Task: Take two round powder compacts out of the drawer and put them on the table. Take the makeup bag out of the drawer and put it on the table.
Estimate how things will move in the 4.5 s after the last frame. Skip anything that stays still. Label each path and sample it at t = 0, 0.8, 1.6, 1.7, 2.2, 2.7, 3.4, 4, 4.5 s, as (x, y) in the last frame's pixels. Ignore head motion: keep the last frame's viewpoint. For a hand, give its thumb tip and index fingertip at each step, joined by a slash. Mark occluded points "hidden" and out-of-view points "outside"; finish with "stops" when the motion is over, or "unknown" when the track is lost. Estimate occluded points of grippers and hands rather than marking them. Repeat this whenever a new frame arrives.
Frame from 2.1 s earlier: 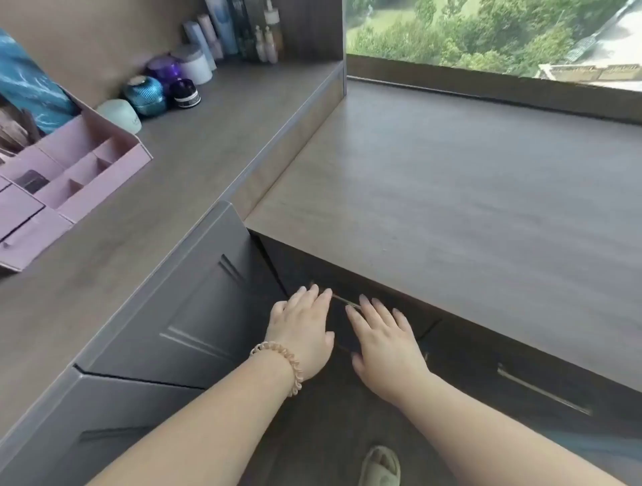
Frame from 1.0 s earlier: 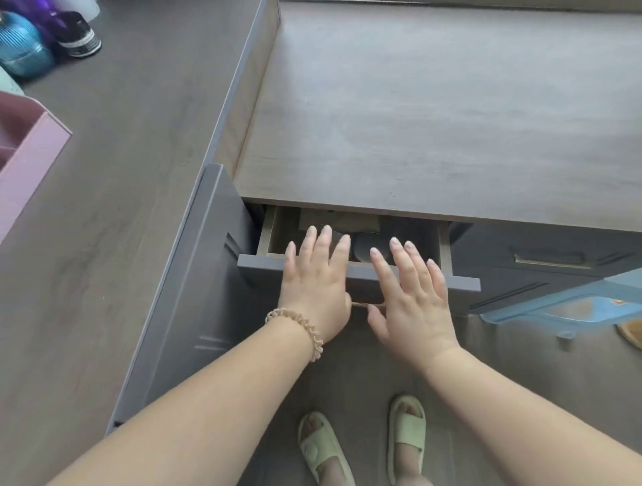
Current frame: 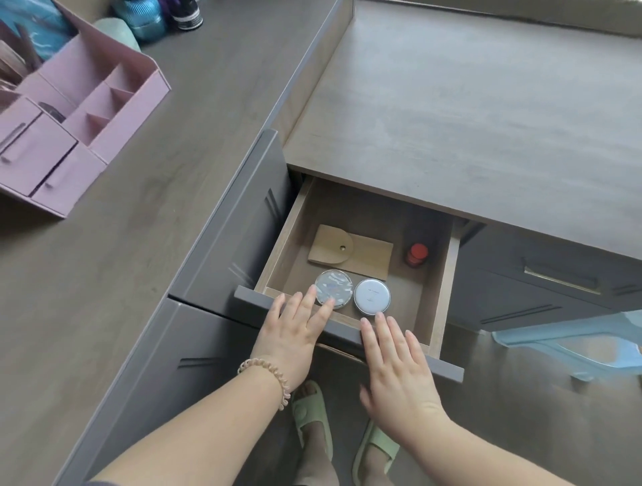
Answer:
round compact with marbled lid: (333, 289) (333, 289) (409, 239) (464, 232) outside outside outside outside outside
round silver compact: (372, 297) (372, 297) (451, 252) (514, 244) outside outside outside outside outside
left hand: (304, 345)/(329, 293) (336, 319)/(344, 266) (415, 266)/(400, 208) (464, 263)/(446, 198) outside outside outside outside (628, 303)/(589, 243)
right hand: (367, 400)/(370, 329) (375, 319)/(363, 272) (443, 283)/(453, 231) (497, 278)/(513, 222) outside outside outside outside outside/(629, 243)

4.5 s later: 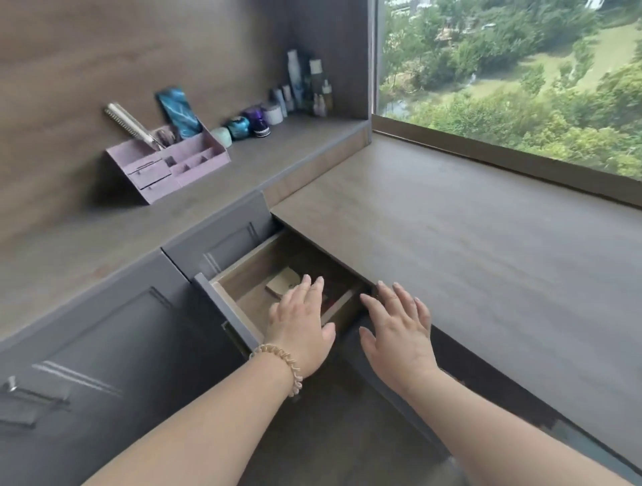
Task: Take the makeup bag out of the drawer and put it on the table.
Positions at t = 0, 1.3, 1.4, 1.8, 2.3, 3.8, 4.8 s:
beige makeup pouch: (285, 284) (291, 289) (289, 289) (281, 242) (382, 250) outside outside
left hand: (335, 314)/(321, 269) (270, 299)/(274, 277) (269, 300)/(275, 277) (275, 249)/(270, 224) (366, 261)/(381, 234) outside outside
right hand: (361, 319)/(361, 285) (301, 298)/(300, 277) (300, 300)/(301, 276) (285, 260)/(283, 257) (391, 268)/(396, 265) outside outside

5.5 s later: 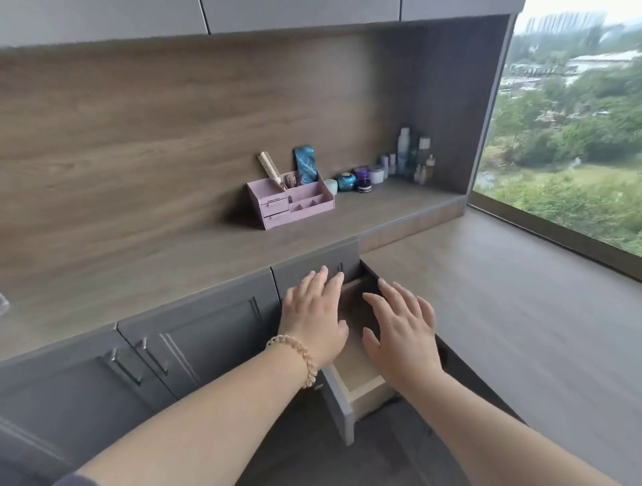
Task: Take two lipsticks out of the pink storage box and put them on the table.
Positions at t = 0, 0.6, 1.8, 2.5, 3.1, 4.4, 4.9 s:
pink lipstick with white top: hidden hidden hidden (270, 226) hidden (370, 203) outside
black lipstick tube: hidden hidden hidden (281, 221) (283, 223) (392, 215) outside
black lipstick cap: hidden hidden hidden (280, 218) (282, 220) (393, 211) outside
left hand: (346, 312)/(340, 265) (280, 236)/(272, 209) (254, 217)/(257, 199) (254, 221)/(256, 199) (281, 228)/(271, 221) (379, 221)/(373, 197) outside
right hand: (364, 327)/(365, 293) (296, 239)/(289, 218) (284, 227)/(279, 223) (293, 235)/(285, 231) (282, 227)/(286, 220) (388, 222)/(392, 219) outside

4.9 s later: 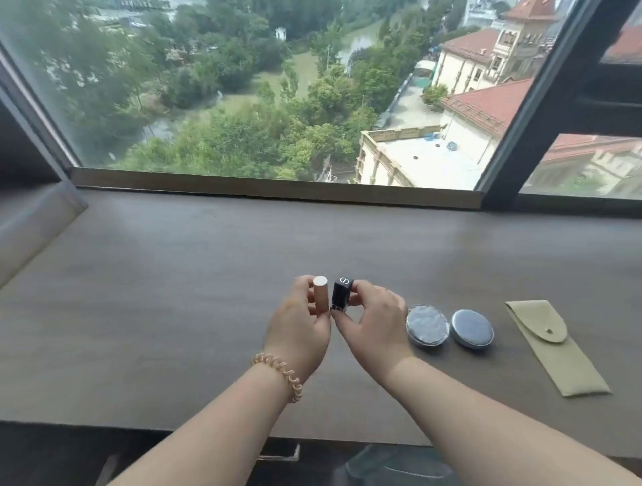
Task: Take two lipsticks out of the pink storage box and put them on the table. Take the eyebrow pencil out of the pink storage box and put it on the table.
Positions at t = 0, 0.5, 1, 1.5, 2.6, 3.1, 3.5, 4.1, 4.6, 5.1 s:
pink lipstick with white top: (321, 295) (375, 311) (380, 318) stops
black lipstick tube: (341, 294) (397, 313) stops
black lipstick cap: (343, 288) (398, 310) (396, 317) (401, 314) stops
left hand: (330, 303)/(325, 283) (378, 318)/(377, 311) (381, 319)/(377, 313) (390, 307)/(375, 276) unknown
right hand: (331, 305)/(338, 294) (397, 315)/(397, 311) (394, 324)/(395, 304) (399, 309)/(399, 281) outside outside outside outside outside outside

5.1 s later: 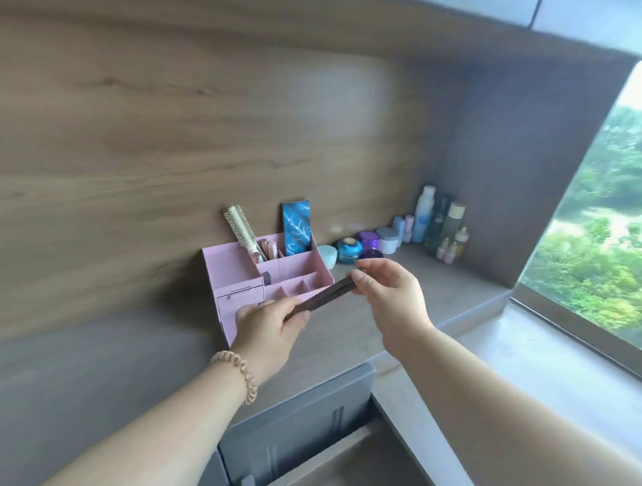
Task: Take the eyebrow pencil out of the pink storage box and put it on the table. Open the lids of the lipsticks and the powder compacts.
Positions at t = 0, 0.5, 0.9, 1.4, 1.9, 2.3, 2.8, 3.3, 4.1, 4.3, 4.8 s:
pair of brown eyebrow pencils: (326, 295) outside hidden hidden hidden hidden hidden hidden hidden hidden hidden
left hand: (304, 308)/(306, 314) outside unknown
right hand: (353, 274)/(354, 267) outside unknown

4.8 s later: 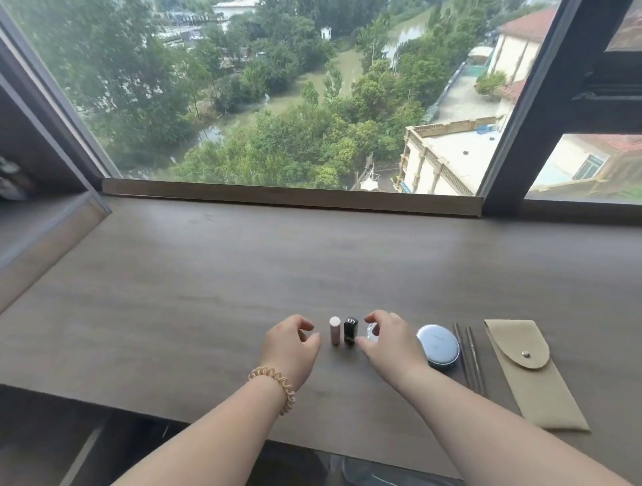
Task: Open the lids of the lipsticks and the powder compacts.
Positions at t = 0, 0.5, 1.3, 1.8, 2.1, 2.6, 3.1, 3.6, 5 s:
black lipstick tube: (350, 331) (354, 318) (375, 280) (409, 296) (402, 285) (396, 303) (377, 301) (358, 302) (350, 337)
black lipstick cap: (351, 326) (357, 311) (365, 268) (369, 278) (372, 285) (361, 292) (345, 290) (330, 301) (320, 335)
left hand: (315, 330)/(313, 327) (332, 317)/(330, 288) (372, 264)/(374, 269) (334, 244)/(340, 243) (420, 294)/(407, 284) (403, 293)/(397, 294) (384, 290)/(378, 290) (367, 306)/(358, 303) (337, 330)/(329, 309)
right hand: (360, 334)/(365, 318) (355, 314)/(359, 313) (363, 290)/(378, 301) (405, 314)/(408, 314) (393, 297)/(393, 297) (394, 314)/(384, 298) (374, 313)/(374, 293) (345, 329)/(348, 314) (338, 355)/(354, 315)

